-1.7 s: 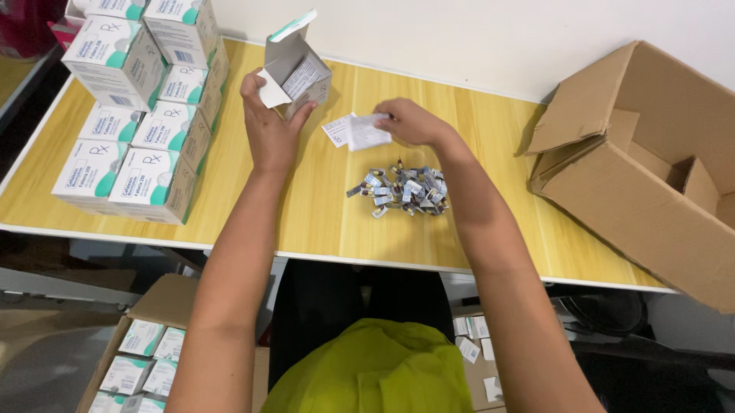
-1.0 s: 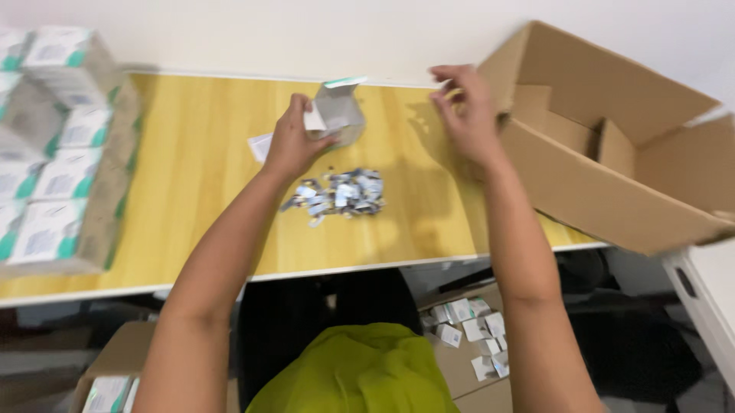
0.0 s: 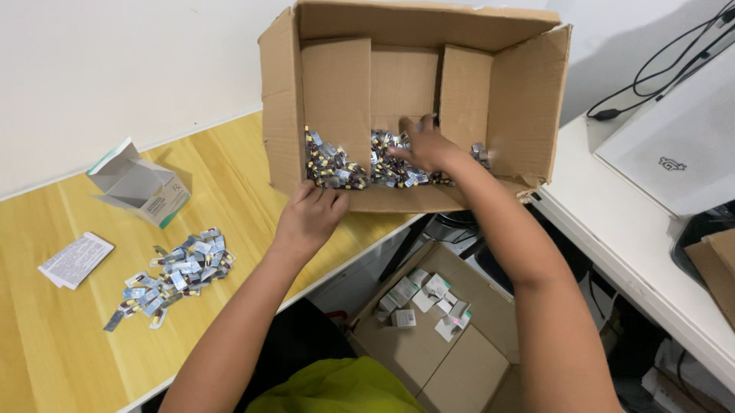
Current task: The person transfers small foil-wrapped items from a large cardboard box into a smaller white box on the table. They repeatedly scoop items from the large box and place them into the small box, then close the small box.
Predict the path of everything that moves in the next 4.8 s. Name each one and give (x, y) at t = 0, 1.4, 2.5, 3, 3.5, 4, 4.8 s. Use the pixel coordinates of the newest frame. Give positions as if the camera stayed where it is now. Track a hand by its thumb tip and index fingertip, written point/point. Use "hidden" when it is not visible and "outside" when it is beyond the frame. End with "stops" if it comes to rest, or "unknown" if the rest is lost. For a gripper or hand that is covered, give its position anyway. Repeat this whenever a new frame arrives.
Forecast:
large brown cardboard box: (408, 109) (382, 128) (411, 110) stops
pile of foil-wrapped capsules: (178, 273) (178, 273) (234, 237) (267, 236) (241, 207) stops
handful of foil-wrapped capsules: (402, 161) (361, 86) (206, 217) hidden hidden hidden hidden
handful of foil-wrapped capsules: hidden hidden hidden hidden hidden (439, 151) (389, 98)
left hand: (333, 207)/(336, 201) (314, 181)/(299, 150) (206, 234)/(180, 218) (197, 188)/(171, 157) (362, 122)/(354, 122) (371, 166)/(362, 164) (356, 88)/(345, 105)
right hand: (390, 149)/(405, 119) (351, 80)/(350, 61) (219, 226)/(199, 209) (224, 189)/(210, 149) (411, 107)/(389, 103) (395, 165)/(383, 154) (380, 104)/(375, 101)

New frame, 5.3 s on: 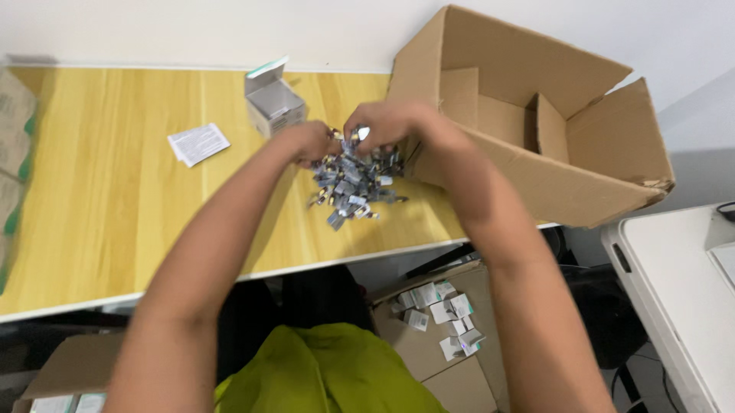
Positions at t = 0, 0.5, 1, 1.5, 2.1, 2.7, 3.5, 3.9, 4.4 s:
small white and teal medicine box: (276, 104) (276, 104) (276, 104) (268, 114) (237, 116) (239, 110) (247, 127) (236, 125) (236, 125)
pile of foil-wrapped capsules: (355, 181) (342, 182) (330, 171) stops
left hand: (342, 152)/(317, 159) (336, 156)/(321, 139) (263, 233)/(242, 195) (253, 201)/(229, 165) (214, 131)/(195, 104) (237, 142)/(214, 102) (231, 147)/(211, 102) (216, 159)/(205, 138) (224, 178)/(221, 170)
right hand: (361, 156)/(352, 148) (335, 154)/(330, 137) (288, 210)/(290, 175) (283, 147)/(276, 129) (272, 116)/(257, 113) (279, 129)/(278, 127) (273, 116)/(273, 122) (258, 158)/(256, 152) (253, 123)/(251, 117)

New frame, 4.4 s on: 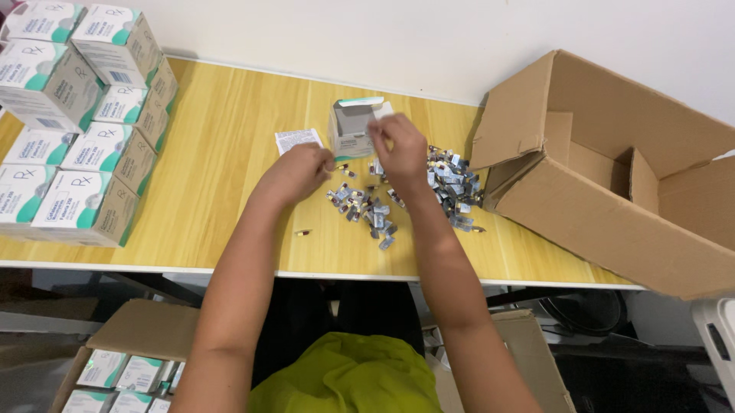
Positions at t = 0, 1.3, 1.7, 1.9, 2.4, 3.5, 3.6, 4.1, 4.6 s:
left hand: (329, 176)/(328, 168) (344, 149)/(339, 92) (341, 163)/(330, 160) (351, 173)/(342, 172) (353, 141)/(358, 131) (344, 198)/(344, 188) (342, 196)/(343, 187) (356, 146)/(357, 136) (347, 183)/(344, 181)
right hand: (372, 131)/(372, 126) (364, 146)/(365, 141) (357, 177)/(359, 170) (370, 128)/(375, 118) (381, 171)/(373, 166) (371, 186)/(368, 176) (372, 185)/(368, 180) (377, 162)/(379, 159) (380, 136)/(382, 119)

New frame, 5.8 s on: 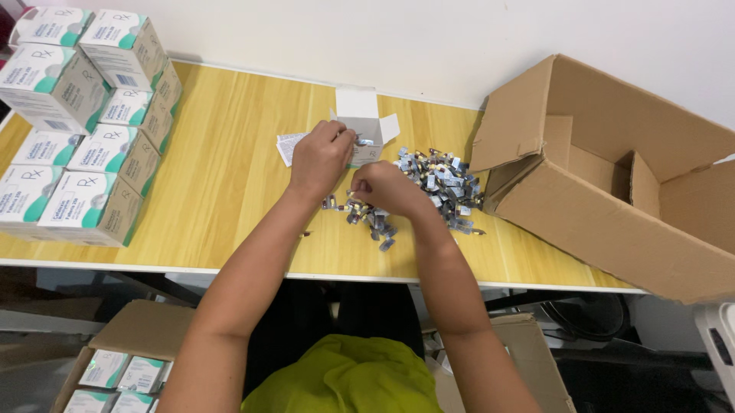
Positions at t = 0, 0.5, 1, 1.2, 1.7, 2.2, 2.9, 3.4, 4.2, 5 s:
left hand: (347, 143)/(350, 137) (341, 139)/(348, 128) (321, 218)/(320, 197) (323, 205)/(317, 195) (330, 203)/(340, 186) (349, 144)/(352, 131) (341, 178)/(337, 181) (318, 241)/(320, 214) (361, 178)/(356, 173) (362, 154)/(360, 150)
right hand: (356, 198)/(356, 190) (376, 148)/(379, 148) (367, 187)/(366, 185) (375, 185)/(373, 184) (359, 169)/(362, 165) (352, 206)/(352, 196) (372, 197)/(371, 189) (373, 138)/(376, 129) (377, 130)/(380, 118) (377, 194)/(381, 188)

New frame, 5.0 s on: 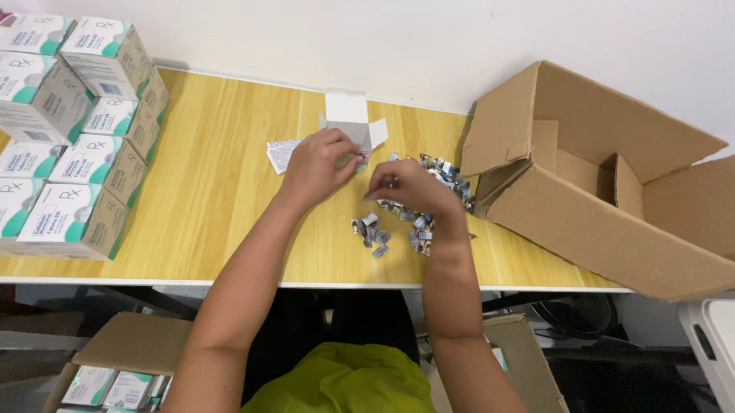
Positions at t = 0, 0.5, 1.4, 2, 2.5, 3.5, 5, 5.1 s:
left hand: (358, 159)/(356, 155) (356, 175)/(353, 167) (359, 232)/(364, 208) (358, 176)/(354, 170) (345, 224)/(352, 214) (363, 238)/(367, 228) (353, 197)/(353, 195) (355, 193)/(356, 190)
right hand: (374, 198)/(377, 192) (389, 139)/(391, 136) (375, 165)/(374, 156) (375, 146)/(377, 134) (381, 218)/(376, 212) (375, 189)/(377, 184) (385, 160)/(386, 156) (394, 133)/(397, 128)

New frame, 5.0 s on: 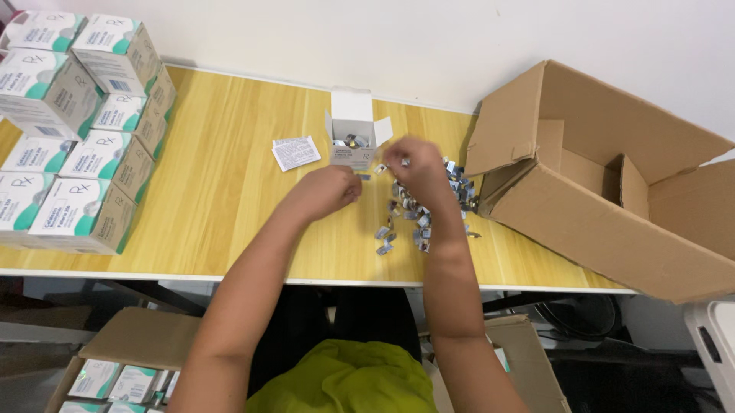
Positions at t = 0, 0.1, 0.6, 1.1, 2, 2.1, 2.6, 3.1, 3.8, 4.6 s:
left hand: (354, 195)/(355, 193) (356, 191)/(357, 188) (366, 161)/(369, 157) (370, 199)/(371, 192) (350, 189)/(344, 183) (354, 203)/(344, 193) (363, 193)/(362, 179) (359, 175)/(356, 171) (363, 193)/(361, 184) (371, 212)/(370, 201)
right hand: (386, 157)/(387, 154) (396, 130)/(399, 125) (387, 175)/(374, 165) (387, 135)/(389, 115) (375, 179)/(374, 176) (377, 172)/(377, 167) (386, 141)/(390, 133) (368, 196)/(366, 186) (379, 149)/(379, 145) (386, 137)/(388, 130)

